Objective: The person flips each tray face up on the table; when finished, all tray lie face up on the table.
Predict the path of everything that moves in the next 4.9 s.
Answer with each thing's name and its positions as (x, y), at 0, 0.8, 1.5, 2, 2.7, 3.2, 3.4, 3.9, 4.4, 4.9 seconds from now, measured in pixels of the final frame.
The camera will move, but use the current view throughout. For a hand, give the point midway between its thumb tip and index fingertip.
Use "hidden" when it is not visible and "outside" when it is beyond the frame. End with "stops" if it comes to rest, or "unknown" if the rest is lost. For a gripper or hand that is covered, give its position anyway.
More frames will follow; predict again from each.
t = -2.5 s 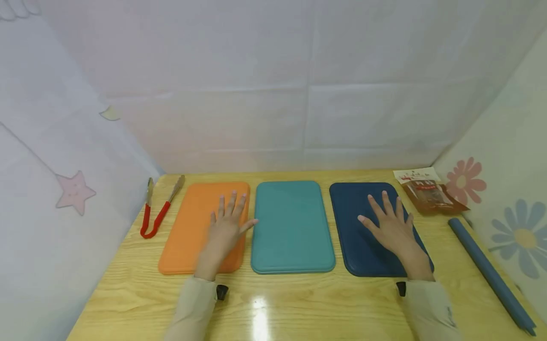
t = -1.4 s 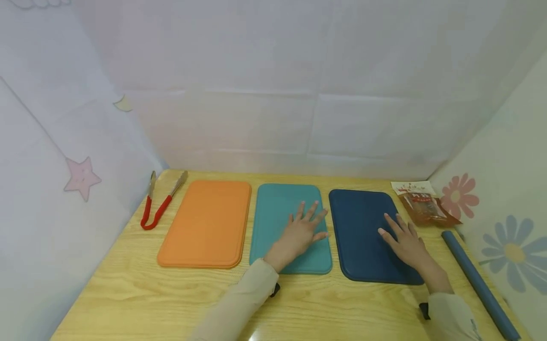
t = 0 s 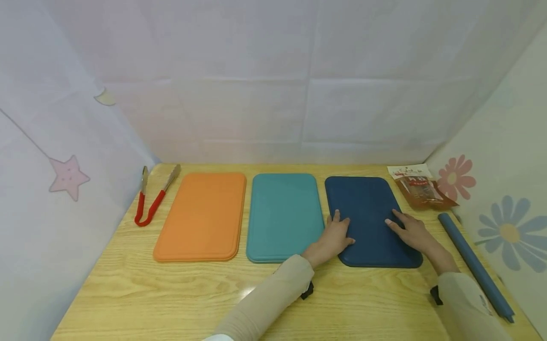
dark blue tray: (369, 220) (370, 220) (374, 217) (377, 213) (379, 210) (383, 211) (382, 209) (379, 205) (374, 203) (368, 199)
left hand: (346, 229) (344, 231) (344, 229) (343, 227) (344, 226) (350, 232) (351, 233) (359, 242) (362, 244) (358, 238)
right hand: (382, 215) (393, 209) (404, 205) (406, 194) (405, 186) (406, 183) (404, 179) (396, 174) (385, 172) (373, 167)

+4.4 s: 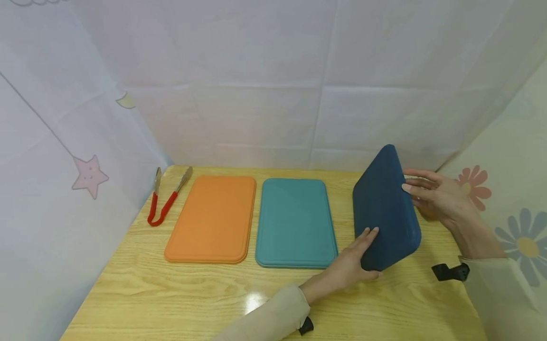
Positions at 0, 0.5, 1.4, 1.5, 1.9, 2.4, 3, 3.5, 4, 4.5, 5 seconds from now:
dark blue tray: (385, 209) (380, 205) (370, 199) (368, 199) (363, 204) (358, 206) (366, 219) (376, 232) (383, 232) (387, 231) (388, 233)
left hand: (373, 251) (369, 245) (374, 218) (372, 216) (362, 217) (340, 208) (329, 201) (331, 219) (335, 226) (339, 228) (341, 226)
right hand: (397, 178) (385, 173) (363, 170) (360, 171) (365, 178) (374, 216) (383, 227) (401, 227) (408, 224) (414, 224) unknown

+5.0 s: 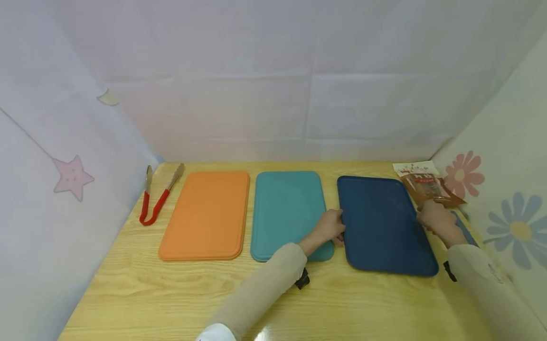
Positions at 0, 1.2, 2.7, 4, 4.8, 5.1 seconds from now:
teal tray: (291, 215) (291, 215) (292, 210) (301, 207) (306, 206) (306, 204)
left hand: (337, 218) (264, 212) (264, 208) (273, 240) (283, 250) (285, 251)

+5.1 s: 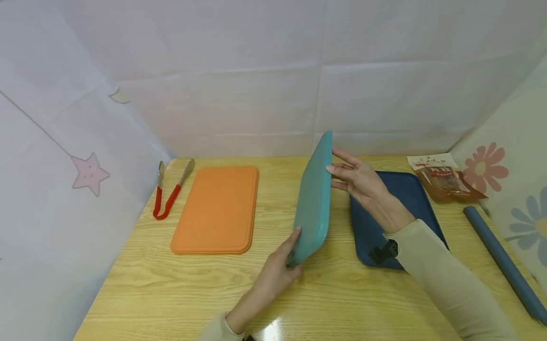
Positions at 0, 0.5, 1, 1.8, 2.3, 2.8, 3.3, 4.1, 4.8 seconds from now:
teal tray: (313, 201) (314, 199) (310, 193) (296, 201) (293, 207) (297, 211) (300, 218) (305, 214) (307, 214)
left hand: (292, 247) (295, 247) (294, 231) (260, 211) (252, 214) (248, 203) (255, 207) (262, 218) (253, 205)
right hand: (324, 158) (322, 155) (315, 152) (321, 209) (321, 214) (326, 213) (331, 207) (333, 199) (329, 197)

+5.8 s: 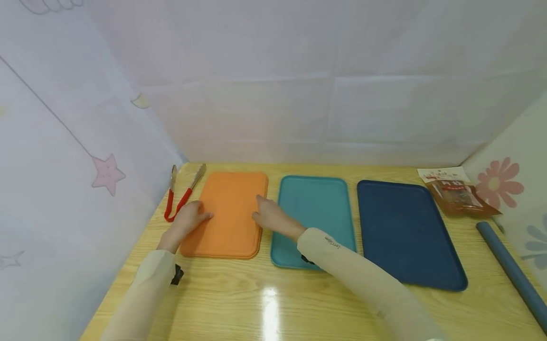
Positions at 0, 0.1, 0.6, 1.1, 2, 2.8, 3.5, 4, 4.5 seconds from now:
orange tray: (227, 214) (227, 214) (227, 214) (227, 214) (225, 210) (229, 208) (230, 209) (232, 208) (230, 202)
left hand: (201, 212) (201, 210) (200, 209) (199, 208) (198, 206) (203, 218) (204, 250) (208, 260) (208, 252)
right hand: (249, 203) (248, 204) (248, 220) (247, 208) (247, 198) (245, 184) (240, 178) (237, 176) (229, 172)

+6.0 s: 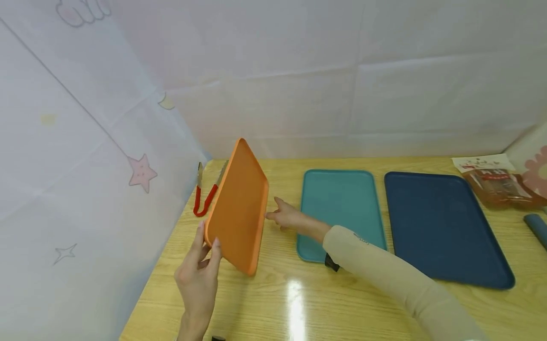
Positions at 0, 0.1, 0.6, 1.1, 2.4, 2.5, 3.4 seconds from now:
orange tray: (240, 207) (238, 208) (237, 212) (236, 213) (249, 214) (250, 213) (251, 208)
left hand: (204, 235) (201, 234) (189, 230) (184, 226) (209, 201) (210, 201) (213, 199)
right hand: (262, 204) (262, 206) (267, 215) (268, 217) (283, 208) (283, 206) (279, 200)

